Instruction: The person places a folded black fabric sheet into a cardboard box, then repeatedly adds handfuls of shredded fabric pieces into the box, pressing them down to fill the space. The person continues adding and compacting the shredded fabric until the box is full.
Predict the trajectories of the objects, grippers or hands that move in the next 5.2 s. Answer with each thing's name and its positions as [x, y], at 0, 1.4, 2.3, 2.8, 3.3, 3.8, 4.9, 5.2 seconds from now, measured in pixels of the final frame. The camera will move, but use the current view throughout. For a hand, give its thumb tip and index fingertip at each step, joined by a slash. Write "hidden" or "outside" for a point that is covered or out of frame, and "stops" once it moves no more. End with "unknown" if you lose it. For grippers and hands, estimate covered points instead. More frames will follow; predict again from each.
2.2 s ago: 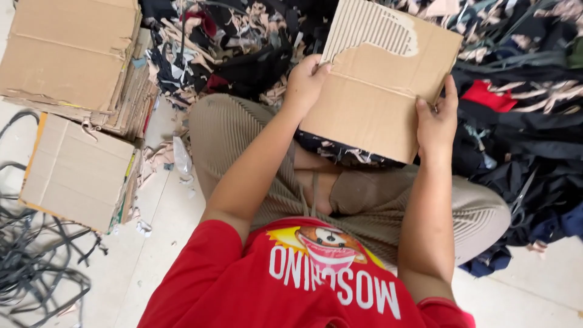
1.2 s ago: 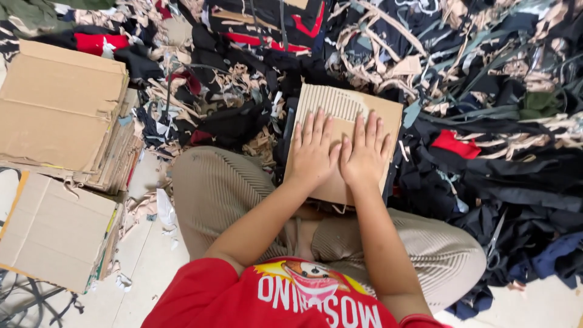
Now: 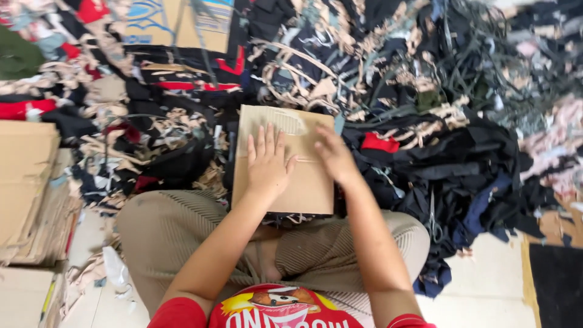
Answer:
brown cardboard sheet with torn patch: [285, 161] [255, 186] stops
black fabric strip: hidden [384, 85] [143, 196] [274, 201] [270, 177] [268, 140] [239, 125] [239, 125]
charcoal fabric strip: hidden hidden hidden hidden hidden hidden [390, 3] [394, 29]
left hand: [298, 157]/[281, 134] [369, 110]/[375, 55] [290, 129]/[290, 125] [300, 175]/[305, 165] [242, 156]/[243, 149] [227, 124]/[225, 120] [307, 99]/[311, 104] [311, 79]/[315, 83]
right hand: [314, 143]/[315, 127] [423, 72]/[423, 71] [340, 182]/[331, 129] [376, 126]/[356, 101] [352, 155]/[349, 144] [337, 142]/[338, 123] [369, 41]/[373, 30] [423, 9]/[430, 2]

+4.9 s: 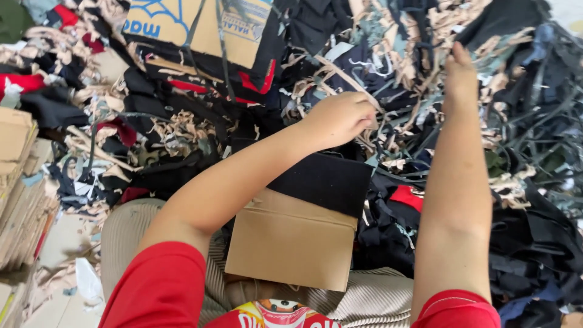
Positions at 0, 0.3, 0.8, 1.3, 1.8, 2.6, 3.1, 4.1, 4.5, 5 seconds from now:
charcoal fabric strip: [496, 23] [499, 70] [432, 291] [314, 219] [345, 249] [299, 218] [306, 214] [317, 249] stops
charcoal fabric strip: hidden hidden hidden hidden hidden hidden hidden hidden [506, 39] [505, 145]
left hand: [368, 121]/[369, 125] [384, 105]/[386, 110] [358, 125]/[360, 111] [285, 156]/[291, 159] [333, 178]/[338, 160] [252, 147]/[252, 143] [252, 149]/[251, 145] [371, 162]/[373, 167] [360, 151]/[364, 154] [457, 159]/[456, 86]
right hand: [448, 57]/[456, 44] [541, 44]/[554, 39] [468, 147]/[464, 109] [385, 181]/[389, 172] [412, 193]/[415, 182] [386, 190]/[387, 185] [386, 190]/[388, 185] [453, 83]/[444, 76] [485, 61]/[493, 54] [541, 108]/[535, 107]

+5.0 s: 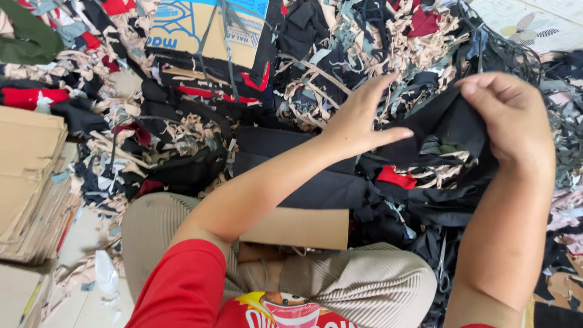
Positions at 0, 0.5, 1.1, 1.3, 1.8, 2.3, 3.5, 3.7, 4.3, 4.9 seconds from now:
charcoal fabric strip: [446, 118] [351, 157] [294, 230] [286, 225] [292, 230] [311, 250] [293, 222] [293, 220] [292, 216] [287, 212]
left hand: [409, 131]/[399, 74] [294, 133]/[298, 127] [277, 199]/[295, 202] [264, 198]/[283, 196] [217, 202]/[238, 201] [283, 238]/[292, 222] [224, 198]/[224, 197] [223, 192]/[222, 190] [227, 188]/[226, 186] [284, 190]/[285, 176]
right hand: [465, 85]/[462, 85] [398, 166]/[402, 163] [315, 213]/[303, 195] [319, 232]/[310, 215] [357, 216]/[353, 211] [368, 239]/[368, 234] [373, 211]/[374, 206] [367, 205]/[370, 202] [371, 203]/[367, 200] [347, 177]/[349, 170]

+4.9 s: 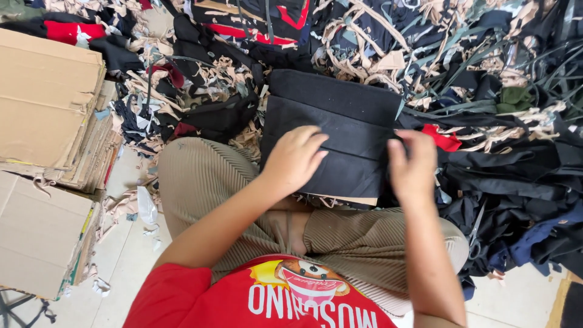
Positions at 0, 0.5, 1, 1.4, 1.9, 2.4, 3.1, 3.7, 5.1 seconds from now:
bunch of beige fabric shreds: hidden hidden hidden [493, 7] [475, 16] [425, 51] [311, 132] [315, 123] [289, 98]
left hand: [324, 151]/[327, 135] [322, 131]/[321, 104] [329, 121]/[323, 96] [340, 137]/[343, 126] [324, 128]/[330, 123] [334, 112]/[342, 105] [277, 114]/[280, 109] [285, 108]/[289, 101] [363, 107]/[364, 86]
right hand: [393, 142]/[397, 133] [335, 137]/[361, 115] [373, 117]/[384, 98] [456, 55]/[484, 29] [476, 19]/[481, 30] unknown

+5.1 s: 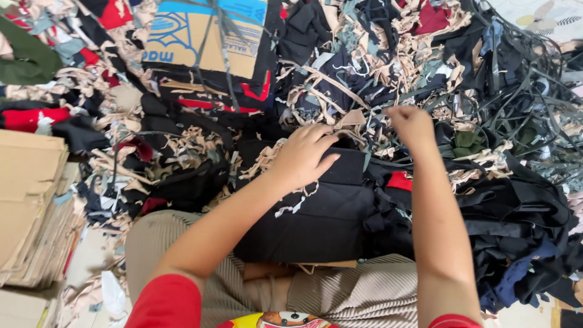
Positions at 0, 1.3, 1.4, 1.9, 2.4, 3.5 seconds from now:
bunch of beige fabric shreds: [271, 162] [290, 177] stops
bunch of beige and navy fabric shreds: hidden [488, 61] [442, 104] [317, 155] [330, 160] [322, 162]
left hand: [338, 156]/[337, 137] [339, 120]/[342, 111] [319, 123]/[321, 116] [297, 148]/[299, 138] [305, 141]/[298, 120] [316, 178]/[317, 142]
right hand: [384, 112]/[382, 113] [487, 79]/[498, 70] [463, 90]/[472, 82] [344, 156]/[345, 144] [329, 150]/[338, 145] [335, 186]/[336, 168]

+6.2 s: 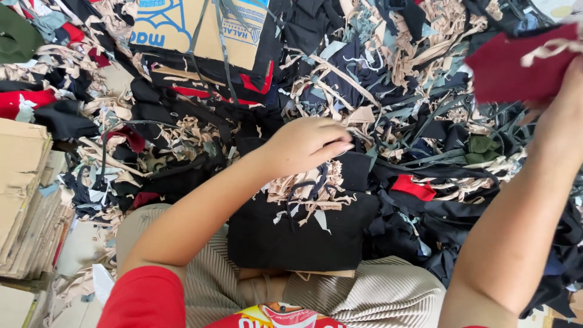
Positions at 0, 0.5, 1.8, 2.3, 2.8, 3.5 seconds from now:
maroon fabric piece: [519, 66] [428, 122] [316, 73] stops
bunch of beige shreds and dark strips: hidden [502, 118] [549, 99] [538, 115] [524, 137] [340, 129]
left hand: [348, 144]/[351, 142] [403, 131]/[402, 133] [358, 86]/[363, 67] [473, 201]/[491, 122] [454, 131]/[463, 127] [316, 160]/[316, 138]
right hand: [573, 73]/[555, 60] [518, 120]/[512, 117] [542, 109]/[547, 96] unknown

